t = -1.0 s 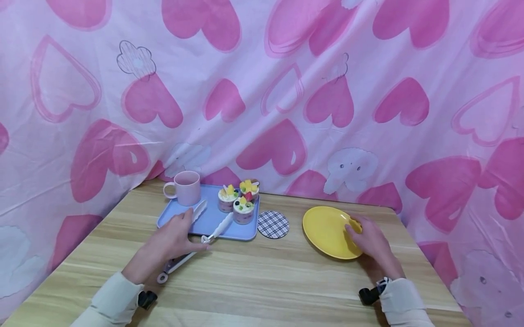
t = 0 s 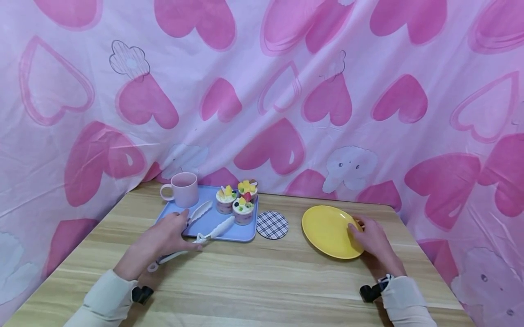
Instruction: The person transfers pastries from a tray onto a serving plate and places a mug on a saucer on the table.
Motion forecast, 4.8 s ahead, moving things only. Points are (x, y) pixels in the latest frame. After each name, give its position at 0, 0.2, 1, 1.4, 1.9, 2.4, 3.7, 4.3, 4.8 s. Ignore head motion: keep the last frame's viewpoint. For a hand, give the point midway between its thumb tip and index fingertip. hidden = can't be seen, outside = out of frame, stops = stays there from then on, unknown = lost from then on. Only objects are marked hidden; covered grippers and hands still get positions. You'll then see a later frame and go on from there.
white-tipped metal tongs: (195, 241) (195, 241) (193, 231) (192, 229) (192, 227) (194, 223) (196, 220) stops
left hand: (195, 234) (192, 240) (191, 224) (189, 222) (189, 220) (189, 220) (190, 218) stops

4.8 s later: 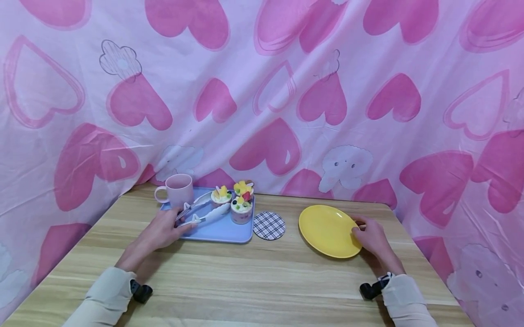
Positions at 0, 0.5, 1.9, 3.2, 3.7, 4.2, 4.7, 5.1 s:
white-tipped metal tongs: (192, 221) (192, 218) (193, 207) (214, 211) (224, 209) (234, 209) (245, 209) (249, 210)
tan cupcake with yellow fruit topping: (222, 197) (221, 195) (222, 182) (245, 185) (254, 184) (265, 185) (275, 187) (279, 188)
left hand: (189, 220) (189, 217) (190, 206) (212, 208) (222, 206) (232, 205) (242, 208) (246, 209)

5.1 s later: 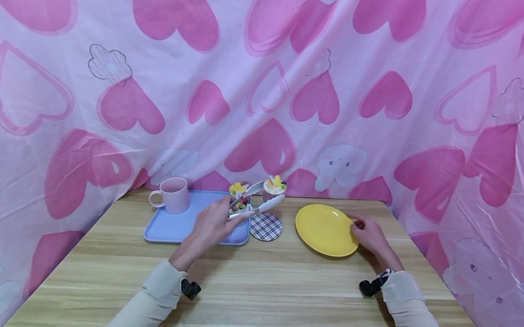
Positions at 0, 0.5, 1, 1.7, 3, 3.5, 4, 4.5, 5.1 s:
white-tipped metal tongs: (245, 212) (257, 212) (267, 214) (278, 218) (299, 222) (300, 222) (302, 224) (302, 224) (299, 221)
tan cupcake with yellow fruit topping: (274, 189) (285, 190) (295, 193) (306, 199) (324, 206) (324, 206) (326, 210) stops
left hand: (241, 211) (254, 213) (265, 214) (275, 218) (297, 222) (298, 222) (299, 223) (298, 222) (295, 219)

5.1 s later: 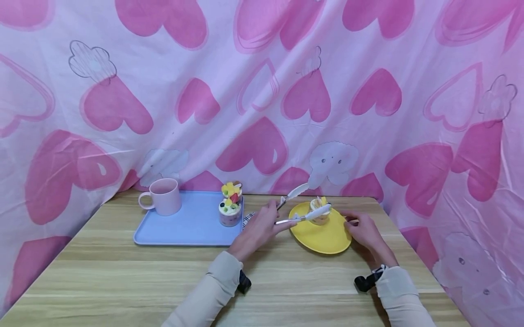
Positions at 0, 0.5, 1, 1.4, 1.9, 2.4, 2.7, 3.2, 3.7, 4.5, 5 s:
white-tipped metal tongs: (292, 220) (293, 220) (293, 222) (287, 221) (281, 226) (271, 226) (265, 224) (252, 223) (243, 222) (229, 221) (221, 223)
left hand: (288, 218) (288, 218) (287, 219) (282, 217) (277, 223) (266, 221) (260, 219) (246, 223) (237, 217) (225, 217) (215, 219)

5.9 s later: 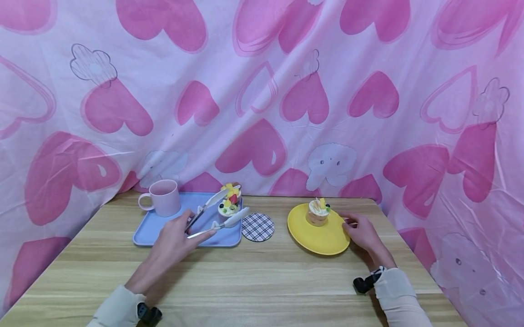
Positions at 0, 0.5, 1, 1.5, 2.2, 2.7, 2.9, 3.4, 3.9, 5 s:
white-tipped metal tongs: (210, 228) (204, 233) (202, 234) (202, 232) (204, 231) (205, 231) (205, 231) (205, 229) (209, 230) (225, 230)
purple cupcake with strawberry and berries: (229, 212) (229, 212) (229, 212) (229, 212) (229, 212) (229, 212) (229, 212) (231, 210) (235, 211) (251, 211)
left hand: (204, 229) (198, 232) (197, 234) (197, 232) (199, 231) (200, 231) (200, 231) (201, 231) (205, 231) (221, 230)

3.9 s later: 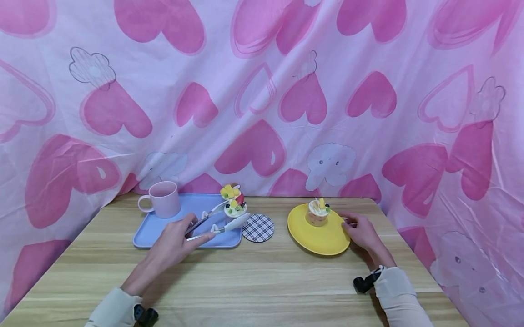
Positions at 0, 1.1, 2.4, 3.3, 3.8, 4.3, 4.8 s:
white-tipped metal tongs: (210, 232) (225, 231) (245, 230) (256, 230) (262, 229) (266, 228) (270, 226)
purple cupcake with strawberry and berries: (235, 212) (251, 212) (270, 213) (282, 213) (286, 213) (289, 213) (293, 212)
left hand: (205, 232) (221, 231) (242, 230) (254, 226) (260, 225) (264, 224) (267, 227)

